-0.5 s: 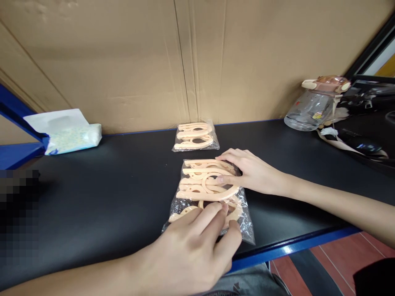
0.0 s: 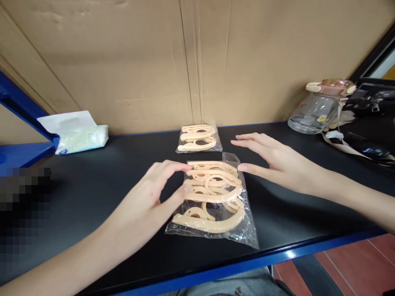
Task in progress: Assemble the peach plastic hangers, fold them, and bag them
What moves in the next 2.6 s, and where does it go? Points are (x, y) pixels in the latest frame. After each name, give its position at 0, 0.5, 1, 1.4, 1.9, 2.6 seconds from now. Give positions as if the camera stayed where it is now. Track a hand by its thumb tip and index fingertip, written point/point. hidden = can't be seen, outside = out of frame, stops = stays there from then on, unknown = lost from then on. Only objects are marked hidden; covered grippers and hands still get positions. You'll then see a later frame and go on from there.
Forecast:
clear bag of folded peach hangers: (213, 200) (215, 200) (224, 153) (204, 127) (200, 134) (200, 135)
left hand: (189, 184)/(191, 172) (197, 181)/(196, 174) (210, 149)/(207, 131) (196, 124)/(184, 110) (191, 131)/(184, 122) (191, 130)/(183, 122)
right hand: (241, 169)/(233, 144) (234, 180)/(240, 183) (230, 138)/(242, 129) (210, 119)/(221, 109) (205, 124)/(203, 114) (199, 144)/(201, 117)

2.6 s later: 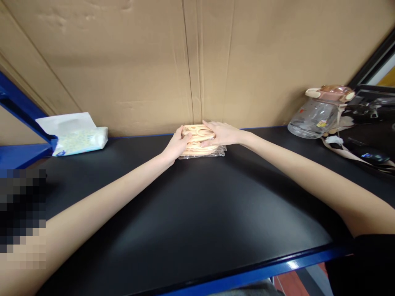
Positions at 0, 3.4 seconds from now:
left hand: (192, 133)/(184, 125) outside
right hand: (200, 147)/(203, 121) (218, 192)/(208, 170)

